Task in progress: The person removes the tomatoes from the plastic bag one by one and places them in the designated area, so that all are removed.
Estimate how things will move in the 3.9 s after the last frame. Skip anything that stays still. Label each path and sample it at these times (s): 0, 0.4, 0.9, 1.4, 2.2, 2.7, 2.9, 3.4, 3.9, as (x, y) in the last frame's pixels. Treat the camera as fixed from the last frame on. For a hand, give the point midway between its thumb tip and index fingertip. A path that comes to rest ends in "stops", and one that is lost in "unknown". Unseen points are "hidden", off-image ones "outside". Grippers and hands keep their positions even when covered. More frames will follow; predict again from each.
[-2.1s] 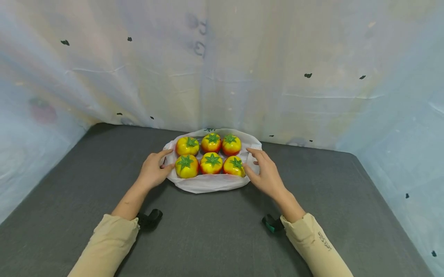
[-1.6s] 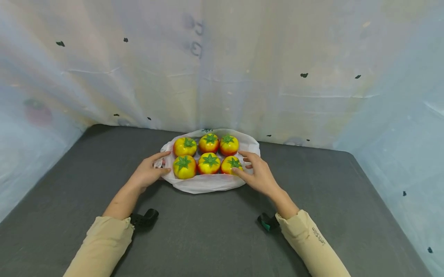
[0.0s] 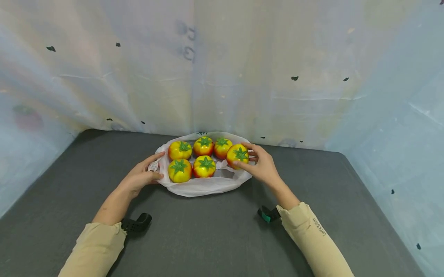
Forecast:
yellow-red tomato: (237, 155) (246, 151) (261, 146) (268, 148) (264, 151) stops
right hand: (235, 154) (246, 149) (262, 141) (268, 142) (265, 145) (266, 146) (268, 146) (270, 142) (258, 139)

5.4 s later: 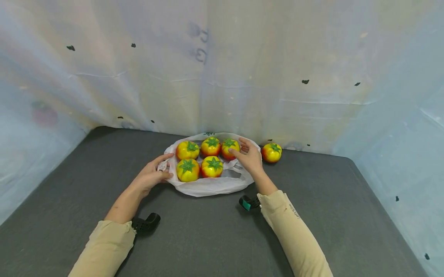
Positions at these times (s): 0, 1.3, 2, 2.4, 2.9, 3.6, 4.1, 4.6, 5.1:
yellow-red tomato: (230, 149) (231, 148) (236, 146) (242, 149) (252, 151) (273, 152) (282, 154) (291, 156) (296, 159)
right hand: (232, 144) (230, 146) (236, 144) (243, 147) (253, 149) (272, 151) (282, 152) (292, 154) (298, 157)

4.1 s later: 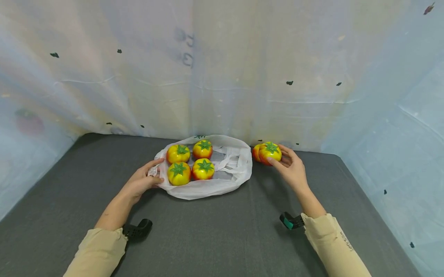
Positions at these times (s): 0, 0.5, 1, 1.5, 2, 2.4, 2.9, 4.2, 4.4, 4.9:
yellow-red tomato: (270, 154) (279, 155) (284, 158) stops
right hand: (271, 151) (281, 153) (287, 155) (285, 156) (287, 154) (289, 155) (291, 153) (257, 142) (251, 143) (236, 147)

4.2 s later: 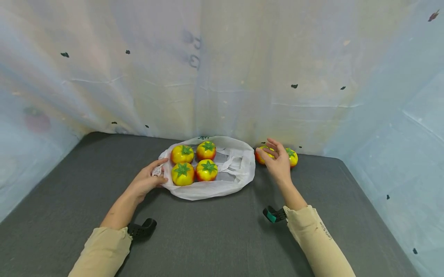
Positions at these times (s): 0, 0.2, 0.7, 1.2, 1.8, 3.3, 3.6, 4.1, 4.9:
yellow-red tomato: (207, 170) (207, 170) (207, 170) (207, 170) (207, 170) (218, 164) (225, 163) (235, 164) (250, 162)
right hand: (261, 144) (254, 145) (239, 148) (223, 154) (211, 162) (217, 161) (224, 160) (234, 160) (250, 159)

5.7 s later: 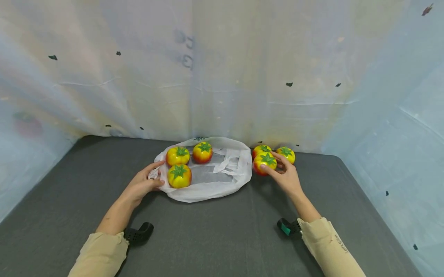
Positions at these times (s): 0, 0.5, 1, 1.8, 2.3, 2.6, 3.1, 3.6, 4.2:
yellow-red tomato: (264, 164) (278, 165) (289, 169) (303, 170) (307, 167) (306, 163) stops
right hand: (264, 159) (277, 161) (289, 164) (304, 166) (308, 162) (308, 159) (310, 157) (310, 158) (314, 157)

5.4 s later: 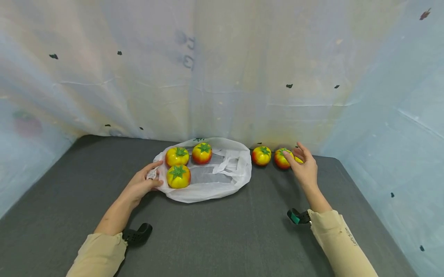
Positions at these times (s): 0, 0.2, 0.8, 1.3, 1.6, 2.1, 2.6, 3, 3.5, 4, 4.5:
right hand: (290, 147) (284, 147) (270, 146) (258, 147) (251, 148) (239, 147) (226, 146) (220, 146) (208, 148) (202, 149) (201, 150)

